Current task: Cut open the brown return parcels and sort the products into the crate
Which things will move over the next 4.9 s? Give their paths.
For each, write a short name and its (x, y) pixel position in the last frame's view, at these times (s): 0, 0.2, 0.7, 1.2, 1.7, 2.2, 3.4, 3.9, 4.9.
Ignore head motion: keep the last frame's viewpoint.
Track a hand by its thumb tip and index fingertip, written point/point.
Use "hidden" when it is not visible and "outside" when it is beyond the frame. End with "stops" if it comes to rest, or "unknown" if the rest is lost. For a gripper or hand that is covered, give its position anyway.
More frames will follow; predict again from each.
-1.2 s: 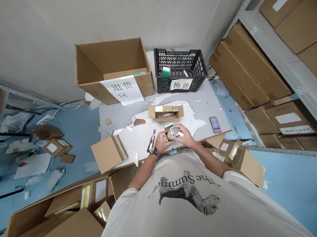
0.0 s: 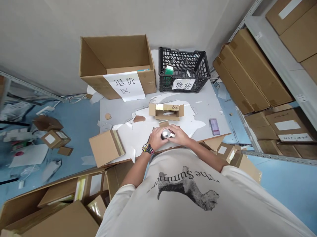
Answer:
green and white product box: (165, 132) (165, 131) (165, 132) (166, 133) (167, 132) (166, 133) (165, 135) (166, 133) (191, 77)
left hand: (169, 138)/(168, 130) (169, 135)/(166, 128) (169, 137)/(167, 130) (168, 139)/(168, 129) (168, 139)/(161, 125) (164, 133)/(163, 128) (169, 139)/(165, 130) (169, 139)/(165, 131) (187, 90)/(182, 75)
right hand: (168, 138)/(164, 130) (168, 135)/(166, 127) (169, 135)/(169, 131) (170, 135)/(169, 137) (171, 137)/(172, 127) (168, 132)/(167, 125) (166, 138)/(162, 132) (168, 139)/(165, 126) (186, 88)/(192, 75)

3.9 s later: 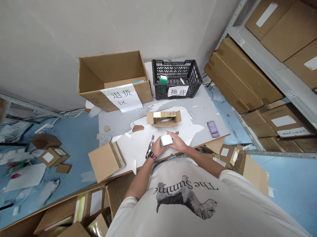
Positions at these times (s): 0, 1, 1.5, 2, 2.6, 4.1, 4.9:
green and white product box: (166, 140) (182, 90) (179, 64) (169, 81) (168, 82) (172, 79) (172, 79)
open brown parcel with handwriting: (164, 118) (164, 118) (164, 118) (164, 118) (164, 118) (160, 122) (143, 132)
left hand: (169, 145)/(165, 138) (181, 96)/(176, 83) (175, 77)/(170, 66) (170, 82)/(167, 77) (168, 89)/(164, 85) (143, 124)/(143, 127) (124, 140)/(124, 146)
right hand: (168, 145)/(164, 133) (180, 95)/(184, 82) (179, 66)/(181, 55) (170, 83)/(169, 77) (168, 83)/(167, 76) (176, 132)/(157, 140) (161, 122)/(161, 119)

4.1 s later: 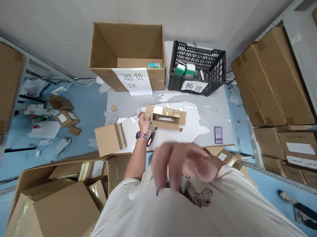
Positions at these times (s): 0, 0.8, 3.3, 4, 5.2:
open brown parcel with handwriting: (166, 117) (147, 125) (265, 193) hidden hidden
left hand: (149, 114)/(148, 117) (128, 128)/(126, 132) (261, 171)/(258, 165) (165, 141)/(162, 137) (119, 142)/(113, 138)
right hand: (183, 160)/(160, 159) (167, 119)/(168, 115) unknown

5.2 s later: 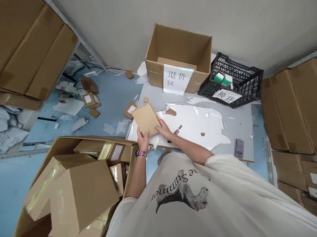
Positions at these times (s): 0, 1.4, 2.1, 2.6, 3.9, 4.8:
brown parcel sealed with shiny tape: (146, 120) (199, 131) stops
red and black utility knife: (176, 132) (177, 131) (172, 129) (201, 134) (207, 130) (201, 130)
left hand: (149, 130)/(142, 126) (176, 138)/(176, 133) (175, 134)/(174, 134) (192, 140)/(190, 139) (202, 150)/(208, 147) (192, 136)/(191, 123)
right hand: (157, 125)/(158, 114) (207, 144)/(199, 136) (193, 142)/(190, 137) (199, 135)/(197, 135) (209, 134)/(205, 129) (202, 133)/(199, 131)

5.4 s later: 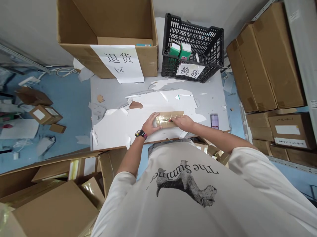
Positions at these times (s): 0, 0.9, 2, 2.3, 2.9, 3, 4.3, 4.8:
red and black utility knife: (174, 118) (192, 119) (193, 119) (193, 118) (191, 120) (191, 121) (187, 120) (188, 119)
left hand: (162, 127)/(159, 114) (161, 127)/(159, 113) (177, 127)/(178, 117) (176, 127)/(176, 120) (175, 127)/(177, 121) stops
right hand: (178, 122)/(173, 121) (199, 122)/(195, 121) (195, 124)/(193, 121) (194, 123)/(191, 121) (192, 124)/(189, 124) (192, 125)/(189, 125) (192, 122)/(190, 123) (195, 119)/(191, 120)

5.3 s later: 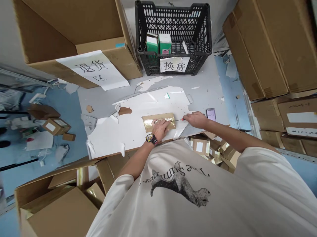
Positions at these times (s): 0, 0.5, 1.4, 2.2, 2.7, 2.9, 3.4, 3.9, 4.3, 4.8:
red and black utility knife: (182, 119) (186, 119) (178, 119) (177, 120) (181, 125) (178, 123) (178, 121) (182, 122) (173, 126) (179, 126)
left hand: (167, 129)/(172, 123) (167, 127)/(168, 121) (170, 122)/(169, 122) (170, 122)/(169, 121) (170, 123)/(169, 122) (168, 123)/(169, 121) (164, 118)/(168, 113) (164, 115)/(167, 113) (165, 117)/(167, 112) (164, 118)/(167, 114)
right hand: (190, 119)/(186, 120) (190, 122)/(188, 122) (180, 121)/(182, 124) (178, 122)/(180, 124) (181, 127)/(182, 130) (180, 123)/(178, 123) (180, 124)/(177, 118) (181, 126)/(179, 122) (173, 130)/(172, 122) (178, 120)/(176, 122)

